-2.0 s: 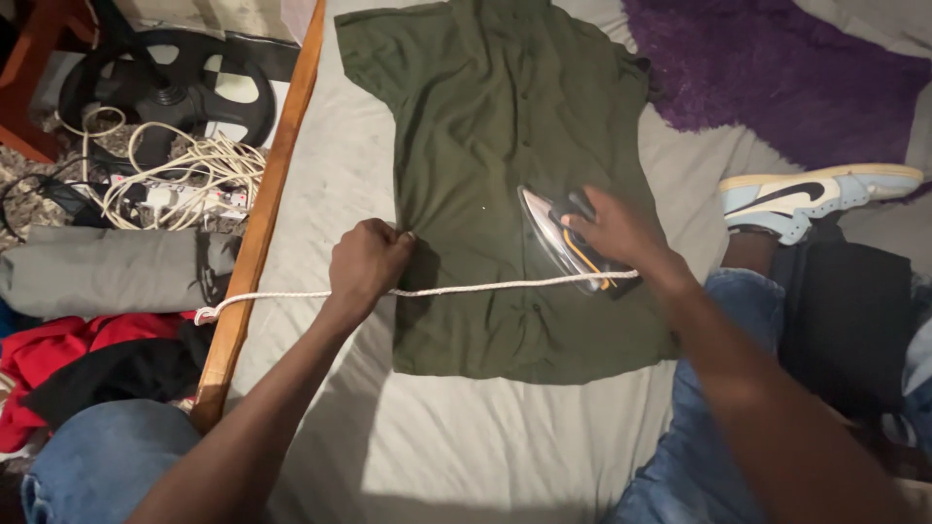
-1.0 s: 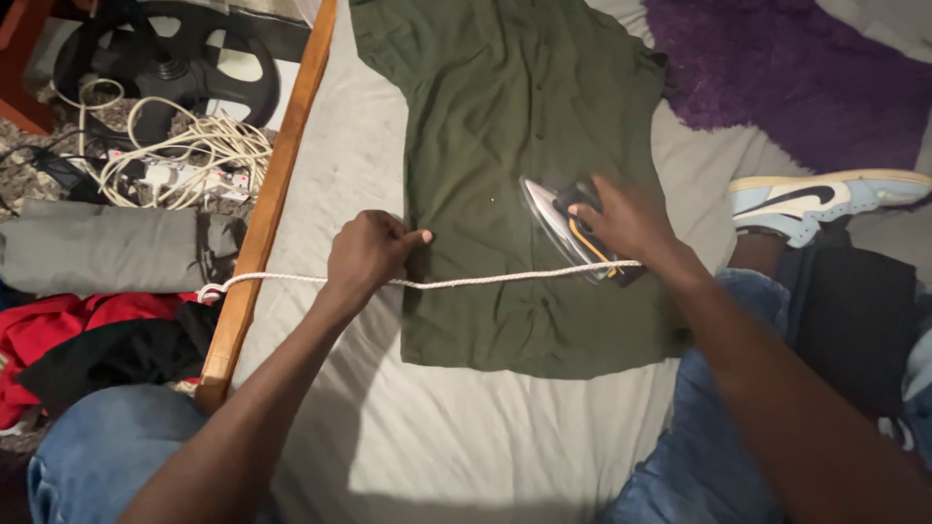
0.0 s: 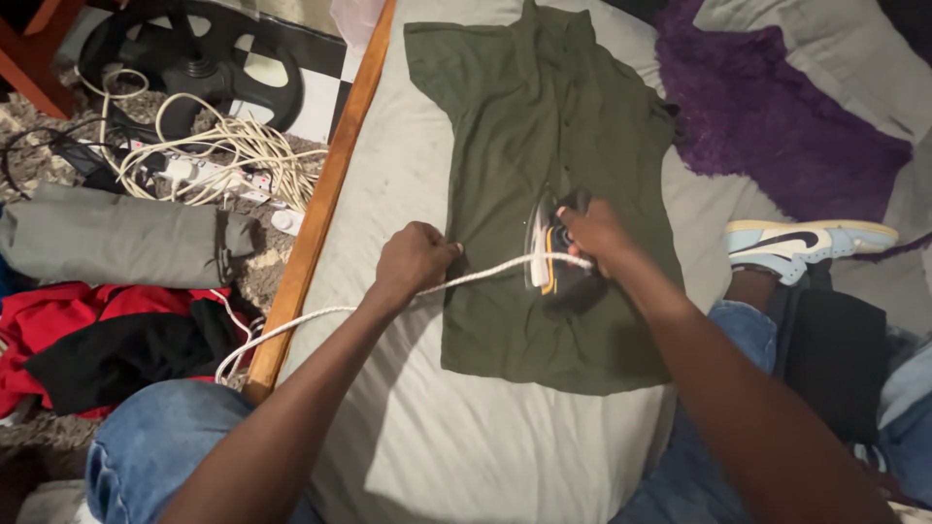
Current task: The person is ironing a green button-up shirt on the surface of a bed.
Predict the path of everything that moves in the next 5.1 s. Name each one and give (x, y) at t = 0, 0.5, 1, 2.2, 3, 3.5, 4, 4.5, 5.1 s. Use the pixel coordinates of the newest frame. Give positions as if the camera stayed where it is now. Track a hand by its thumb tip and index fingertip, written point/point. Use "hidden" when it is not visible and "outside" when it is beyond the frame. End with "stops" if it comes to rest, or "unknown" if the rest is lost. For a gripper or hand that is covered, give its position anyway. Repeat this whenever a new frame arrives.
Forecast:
clothes iron with white cord: (564, 252) (560, 242) (543, 287) (509, 276) (491, 201) (503, 233) (501, 323) (504, 317) (541, 309)
left hand: (460, 248)/(441, 262) (460, 249)/(442, 264) (458, 246)/(441, 264) (454, 239)/(443, 260) (453, 246)/(446, 252) (453, 249)/(449, 263) (445, 244)/(434, 251) stops
right hand: (563, 209)/(573, 227) (567, 201)/(573, 222) (549, 248)/(552, 264) (508, 240)/(521, 240) (477, 169)/(499, 167) (487, 200)/(505, 201) (494, 298)/(507, 280) (505, 294)/(521, 293) (536, 278)/(555, 284)

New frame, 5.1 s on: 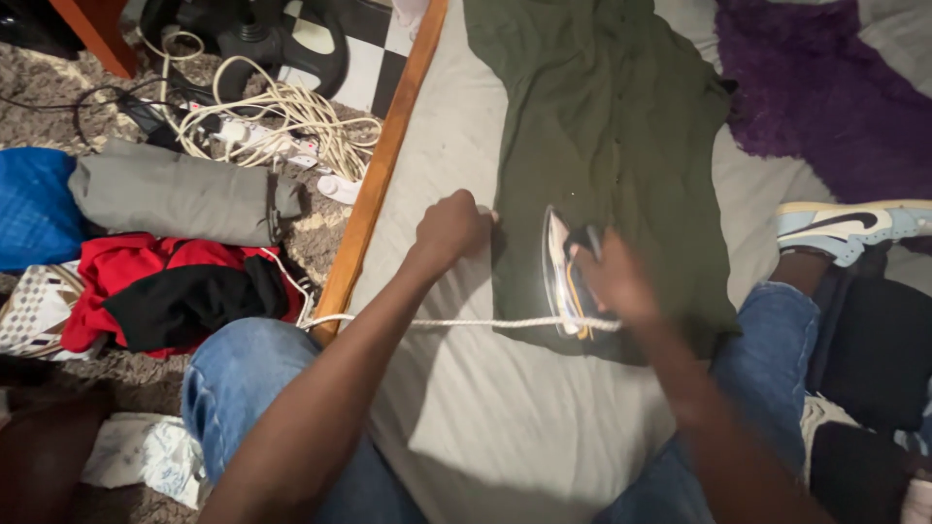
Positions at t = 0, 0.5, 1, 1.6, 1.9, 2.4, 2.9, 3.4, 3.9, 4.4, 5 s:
clothes iron with white cord: (578, 279) (572, 235) (582, 212) (552, 195) (578, 178) (566, 145) (544, 189) (587, 152) (587, 222) (556, 215) (553, 247)
left hand: (495, 213)/(470, 215) (508, 225)/(476, 221) (499, 234)/(479, 226) (506, 241)/(484, 232) (499, 236)/(484, 232) (494, 230)/(484, 230) (497, 236)/(487, 230) (491, 237)/(488, 239) (500, 237)/(487, 238) (492, 236)/(487, 240) (498, 251)/(488, 253)
right hand: (576, 248)/(594, 255) (566, 206)/(584, 211) (583, 179)/(603, 191) (549, 168)/(563, 162) (574, 142)/(583, 155) (561, 107)/(576, 118) (540, 157)/(559, 155) (588, 114)/(599, 132) (582, 185)/(594, 207) (549, 179)/(569, 186) (551, 210)/(559, 218)

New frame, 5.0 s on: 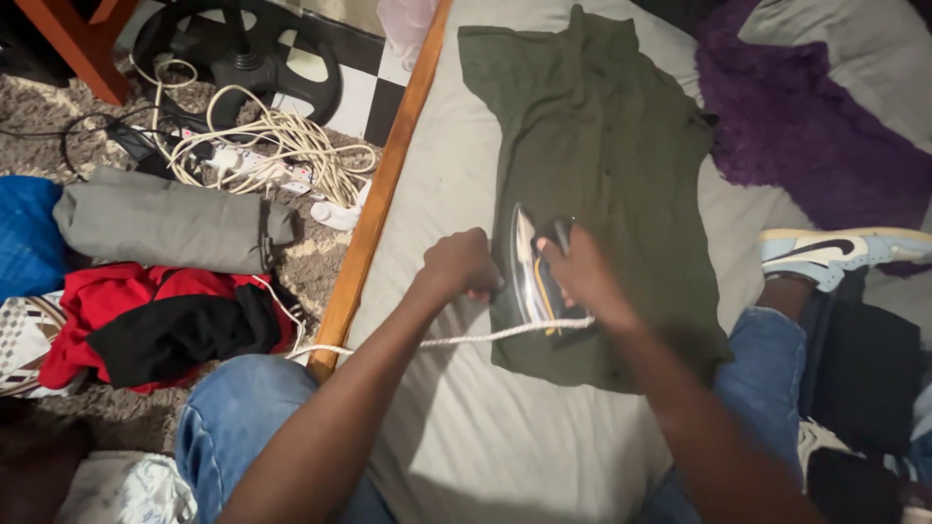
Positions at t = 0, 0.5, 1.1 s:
clothes iron with white cord: (545, 277) (547, 369) (573, 276)
left hand: (491, 283)/(481, 285) (498, 266)/(484, 290) (495, 268)/(481, 285)
right hand: (541, 241)/(549, 248) (545, 336)/(559, 339) (573, 234)/(585, 267)

